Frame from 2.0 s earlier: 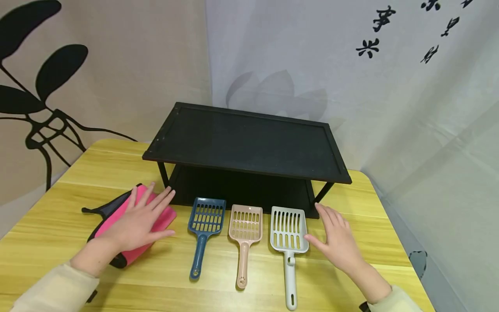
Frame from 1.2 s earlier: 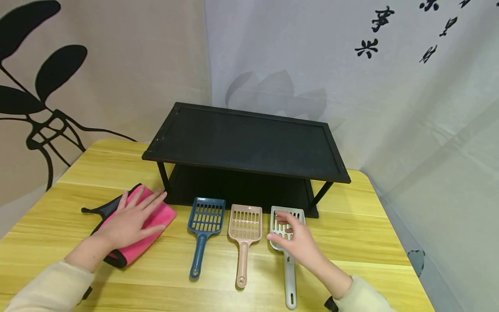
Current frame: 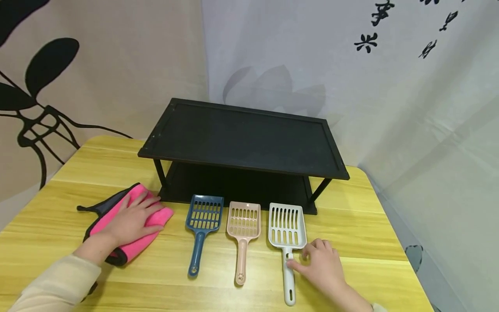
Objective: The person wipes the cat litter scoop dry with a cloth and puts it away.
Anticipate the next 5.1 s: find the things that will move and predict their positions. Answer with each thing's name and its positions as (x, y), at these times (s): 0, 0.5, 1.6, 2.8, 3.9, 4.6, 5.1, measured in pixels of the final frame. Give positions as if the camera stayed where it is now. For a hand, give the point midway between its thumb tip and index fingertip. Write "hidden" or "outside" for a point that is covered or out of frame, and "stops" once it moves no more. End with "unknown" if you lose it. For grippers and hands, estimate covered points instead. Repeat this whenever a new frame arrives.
pink cloth with black trim: (128, 225) (122, 223) (124, 224) (195, 211) (228, 221) (211, 210) (221, 218)
white litter scoop: (287, 241) (288, 238) (298, 229) (258, 231) (255, 229) (254, 227) (251, 235)
left hand: (161, 217) (154, 212) (146, 205) (218, 201) (246, 227) (222, 209) (232, 206)
right hand: (290, 262) (293, 263) (312, 243) (274, 244) (265, 238) (267, 240) (263, 245)

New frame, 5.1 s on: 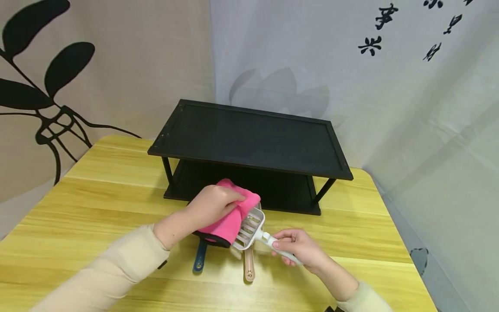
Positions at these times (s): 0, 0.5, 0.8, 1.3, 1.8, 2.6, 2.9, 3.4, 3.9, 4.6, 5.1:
pink cloth with black trim: (226, 215) (226, 212) (226, 206) (220, 209) (205, 208) (228, 211) (235, 214) (224, 204) (209, 200) (224, 213) (220, 217)
white litter scoop: (254, 232) (253, 230) (254, 225) (255, 227) (268, 223) (259, 215) (265, 217) (258, 213) (269, 219) (260, 242) (261, 235)
left hand: (237, 204) (245, 211) (244, 198) (235, 193) (217, 185) (235, 194) (245, 200) (231, 186) (214, 174) (243, 196) (243, 204)
right hand: (266, 242) (262, 240) (265, 237) (270, 238) (283, 239) (271, 230) (268, 229) (271, 233) (284, 238) (280, 247) (282, 239)

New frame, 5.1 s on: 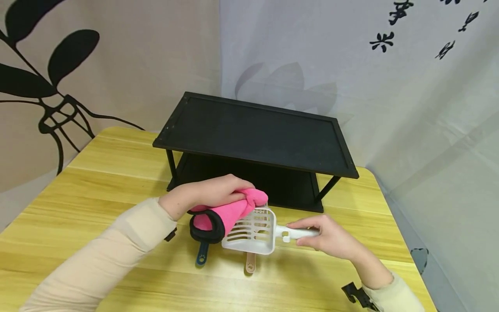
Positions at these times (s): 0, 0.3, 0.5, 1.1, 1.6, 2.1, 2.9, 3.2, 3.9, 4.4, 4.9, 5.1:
pink cloth with black trim: (225, 212) (221, 212) (220, 211) (228, 191) (236, 204) (230, 211) (213, 196) (210, 195) (203, 188) (200, 187) (194, 188) (193, 188)
white litter scoop: (265, 231) (272, 229) (277, 225) (285, 213) (271, 219) (281, 222) (320, 173) (323, 156) (321, 150) (319, 146) (319, 139) (320, 139)
left hand: (248, 200) (244, 199) (241, 193) (234, 173) (250, 186) (247, 188) (218, 175) (214, 171) (207, 161) (203, 162) (196, 163) (195, 163)
right hand: (286, 236) (293, 234) (300, 231) (307, 224) (293, 225) (301, 227) (339, 193) (336, 171) (340, 178) (338, 183) (326, 172) (326, 176)

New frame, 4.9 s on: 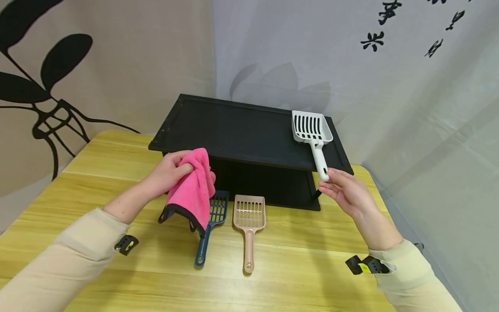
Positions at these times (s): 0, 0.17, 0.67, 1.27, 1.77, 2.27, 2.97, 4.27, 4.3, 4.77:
pink cloth with black trim: (190, 190) (189, 190) (186, 191) (184, 190) (184, 190) (187, 190) (188, 190) (227, 220) (226, 220) (219, 215)
pale pink litter scoop: (249, 224) (249, 224) (249, 224) (249, 224) (249, 224) (254, 223) (262, 224) (260, 220) stops
left hand: (193, 164) (191, 164) (190, 165) (186, 163) (186, 163) (188, 164) (189, 165) (248, 219) (247, 219) (241, 219)
right hand: (321, 170) (321, 175) (320, 174) (300, 195) (256, 237) (250, 237) (271, 232) (265, 225) (265, 224) (269, 223)

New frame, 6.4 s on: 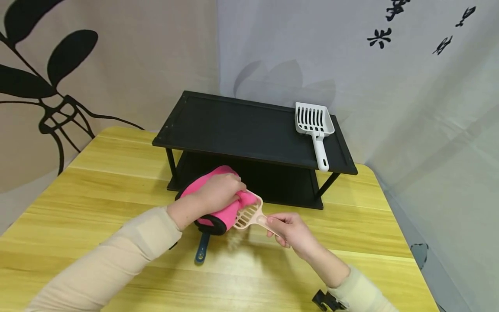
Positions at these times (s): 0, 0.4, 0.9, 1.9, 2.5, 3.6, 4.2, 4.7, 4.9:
pink cloth with black trim: (214, 199) (209, 199) (203, 199) (215, 204) (219, 205) (226, 204) (228, 218) (224, 208) (215, 196)
pale pink litter scoop: (255, 215) (262, 212) (263, 209) (257, 210) (261, 218) (264, 221) (272, 228) (293, 212) (289, 195)
left hand: (238, 196) (223, 181) (217, 182) (229, 184) (237, 185) (248, 187) (252, 200) (235, 187) (217, 174)
right hand: (261, 221) (272, 227) (275, 226) (267, 225) (273, 226) (282, 223) (289, 227) (307, 219) (304, 209)

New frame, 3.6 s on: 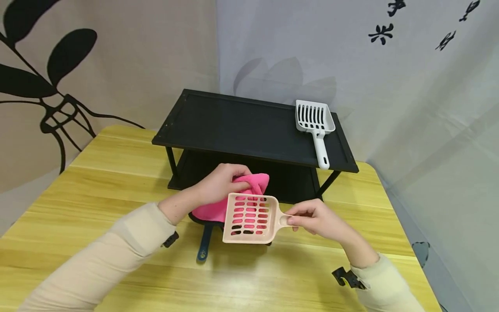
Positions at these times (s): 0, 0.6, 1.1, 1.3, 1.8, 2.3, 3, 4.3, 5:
pink cloth with black trim: (226, 203) (228, 216) (224, 207) (214, 195) (188, 187) (181, 187) (182, 186) (165, 185) (155, 182)
pale pink litter scoop: (264, 219) (272, 227) (293, 211) (290, 194) (280, 150) (275, 144) (272, 140) (274, 124) (274, 124)
left hand: (248, 186) (252, 199) (235, 186) (216, 173) (181, 163) (173, 164) (173, 163) (155, 161) (143, 158)
right hand: (282, 222) (289, 225) (307, 217) (304, 207) (289, 171) (283, 160) (286, 169) (274, 158) (214, 226)

